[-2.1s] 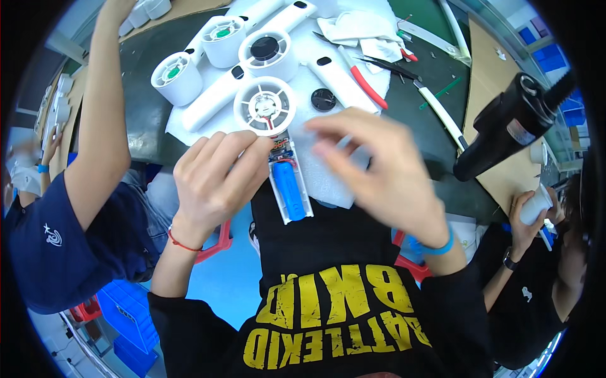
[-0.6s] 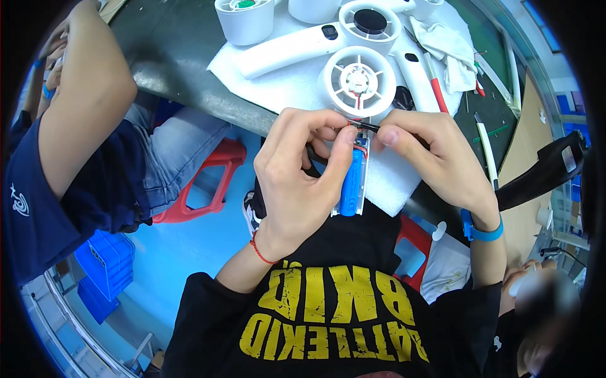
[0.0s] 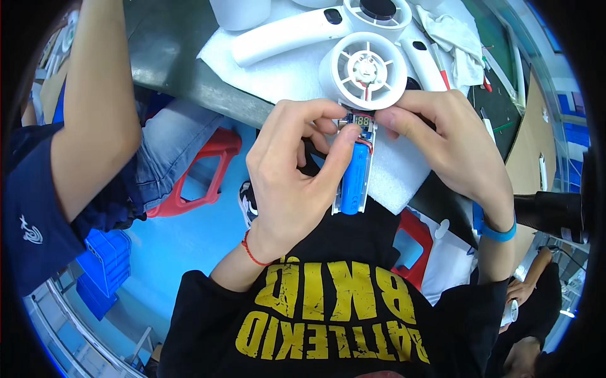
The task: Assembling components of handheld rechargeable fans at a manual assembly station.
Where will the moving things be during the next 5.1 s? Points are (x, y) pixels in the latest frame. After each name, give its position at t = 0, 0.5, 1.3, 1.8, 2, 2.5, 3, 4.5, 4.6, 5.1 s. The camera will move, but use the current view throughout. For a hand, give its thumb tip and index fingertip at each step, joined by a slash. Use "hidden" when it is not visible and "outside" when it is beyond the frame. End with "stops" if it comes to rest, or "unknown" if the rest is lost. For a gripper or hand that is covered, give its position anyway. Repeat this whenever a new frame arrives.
white handheld fan body: (359, 121) (361, 122) (359, 127) (364, 125) (354, 127) (350, 132) (335, 144) (374, 178) (368, 183) (356, 204)
black tweezers: (379, 112) (384, 115) (392, 124) (394, 123) (443, 133) (484, 126) hidden (490, 154) stops
white handle cover with display window: (427, 68) (427, 68) (427, 68) (427, 68) (427, 68) (427, 68) (433, 86) (404, 218) (400, 225) (395, 247)
left hand: (349, 136)/(338, 116) (348, 135)/(347, 117) (344, 140)/(342, 123) (347, 137)/(345, 120) (345, 140)/(340, 122) (362, 151)/(307, 87) (314, 158)/(299, 100) (395, 197)/(414, 172) (394, 199)/(411, 176) (376, 246)/(406, 199)
right hand: (388, 119)/(387, 120) (392, 126)/(400, 117) (398, 129)/(402, 128) (398, 127)/(411, 126) (432, 142)/(440, 141) (483, 135)/(489, 127) (434, 110)/(447, 86) (380, 247)/(411, 204) (374, 250)/(407, 210) (367, 258)/(396, 214)

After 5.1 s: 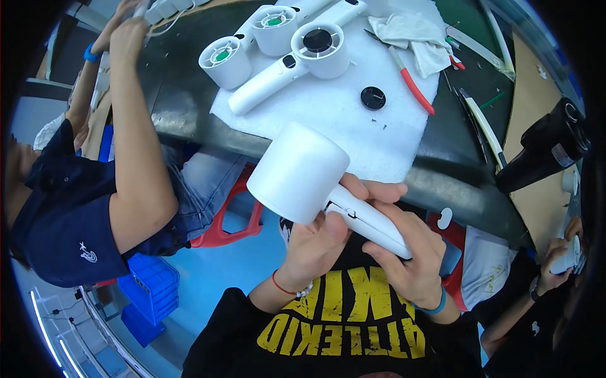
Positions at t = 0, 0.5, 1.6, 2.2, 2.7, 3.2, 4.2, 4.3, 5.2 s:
white handheld fan body: (331, 197) (342, 194) (346, 192) (366, 190) (367, 194) (363, 191) (324, 190) (332, 193) (348, 211)
white handle cover with display window: (367, 227) (376, 229) (367, 221) (374, 224) (372, 226) (368, 224) (321, 231) (327, 234) (347, 255)
left hand: (333, 219)/(371, 184) (327, 216)/(379, 194) (362, 215)/(308, 116) (369, 213)/(323, 111) (375, 216)/(328, 108) (371, 212)/(325, 111) (324, 198)/(293, 125) (333, 200)/(298, 123) (357, 223)/(330, 144)
right hand: (362, 249)/(378, 203) (364, 244)/(386, 207) (361, 237)/(376, 183) (370, 235)/(390, 180) (363, 239)/(385, 187) (360, 238)/(381, 187) (367, 110)/(368, 100) (361, 159)/(358, 142) (401, 195)/(372, 189)

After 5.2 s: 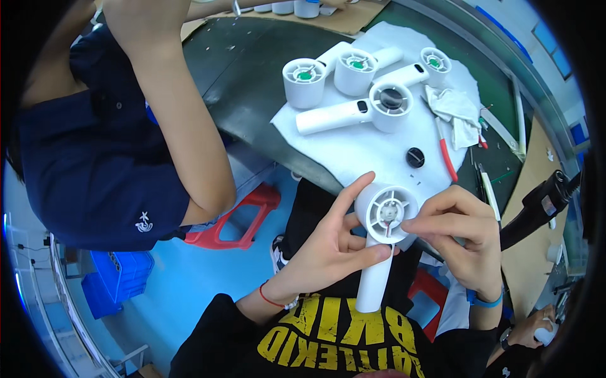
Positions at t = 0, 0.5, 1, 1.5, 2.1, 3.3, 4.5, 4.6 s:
white handheld fan body: (381, 241) (386, 236) (390, 228) (394, 222) (393, 221) (390, 235) (376, 223) (375, 221)
white handle cover with display window: (374, 277) (379, 270) (384, 259) (382, 256) (387, 261) (385, 270) (380, 259) (380, 258)
left hand: (385, 252)/(372, 182) (390, 249)/(374, 173) (395, 240)/(370, 162) (402, 247)/(381, 164) (403, 248)/(377, 154) (394, 243)/(373, 169) (380, 239)/(351, 158) (378, 238)/(346, 157)
right hand: (427, 236)/(412, 225) (415, 235)/(402, 218) (415, 230)/(409, 215) (423, 235)/(422, 226) (423, 237)/(428, 218) (407, 254)/(406, 229) (385, 253)/(389, 221) (384, 254)/(390, 222)

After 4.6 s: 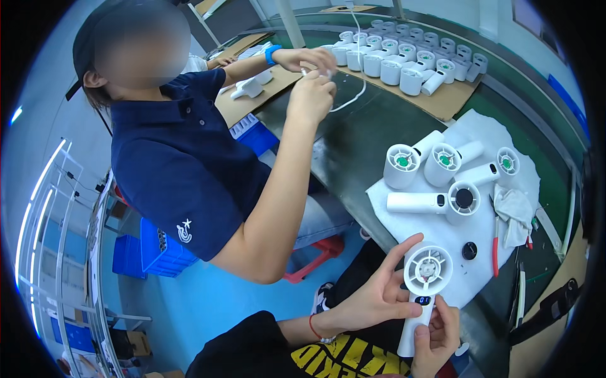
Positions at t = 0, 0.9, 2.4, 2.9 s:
white handheld fan body: (422, 295) (422, 300) (407, 336) (399, 342)
white handle cover with display window: (415, 326) (420, 328) (432, 316) (421, 323)
black electric screwdriver: (547, 312) (547, 312) (546, 308) (542, 276)
left hand: (420, 309)/(416, 236) (432, 316)/(419, 241) (436, 321)/(437, 334) (420, 335)/(427, 340)

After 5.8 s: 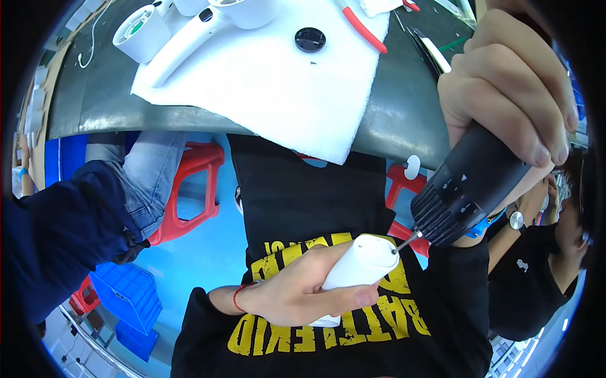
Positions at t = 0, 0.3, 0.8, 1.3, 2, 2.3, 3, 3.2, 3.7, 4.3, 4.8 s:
white handheld fan body: (346, 282) (434, 281) (412, 286) (398, 256) (426, 238) (409, 238) (394, 261) (409, 269) (417, 278) (422, 283) (411, 256)
white handle cover with display window: (358, 269) (441, 269) (418, 255) (395, 217) (417, 196) (402, 203) (399, 233) (414, 249) (424, 269) (428, 276) (420, 230)
black electric screwdriver: (488, 163) (515, 176) (506, 48) (511, 65) (526, 153) (511, 146) (498, 128) (490, 160) (505, 204) (514, 222) (511, 153)
tiny screw: (395, 251) (467, 249) hidden hidden hidden hidden hidden hidden hidden hidden hidden
tiny screw: (313, 62) (313, 62) (313, 62) (350, 89) (360, 171) (379, 142) (386, 151) (378, 194) (376, 241) (380, 252) hidden
left hand: (415, 293)/(405, 289) (456, 290)/(443, 288) (439, 265)/(429, 268) (425, 214)/(422, 209) (451, 188)/(444, 185) (435, 183)/(429, 177) (419, 218)/(413, 234) (433, 254)/(424, 256) (446, 285)/(435, 264) (451, 290)/(439, 271) (442, 230)/(433, 237)

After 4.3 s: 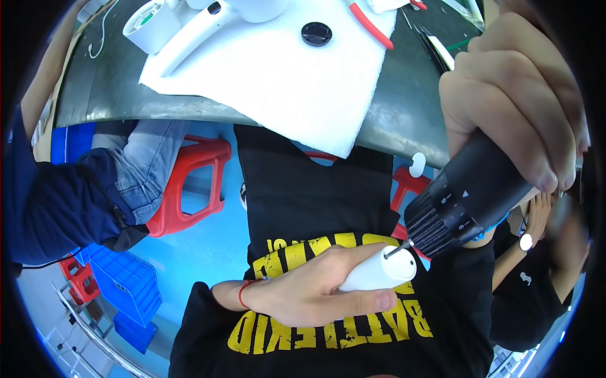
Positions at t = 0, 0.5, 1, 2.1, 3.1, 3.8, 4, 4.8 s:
white handheld fan body: (362, 282) (339, 235) (359, 190) outside (235, 199) (230, 208) (255, 218) (289, 218)
white handle cover with display window: (374, 274) (355, 201) (387, 143) (424, 24) (252, 207) (232, 227) (252, 233) (279, 234)
black electric screwdriver: (488, 180) (501, 90) outside stops
left hand: (397, 304)/(403, 276) (382, 204)/(386, 220) (424, 114)/(410, 163) outside (217, 187)/(220, 171) (219, 168)/(256, 171) (242, 192)/(273, 197) (292, 184)/(307, 197)

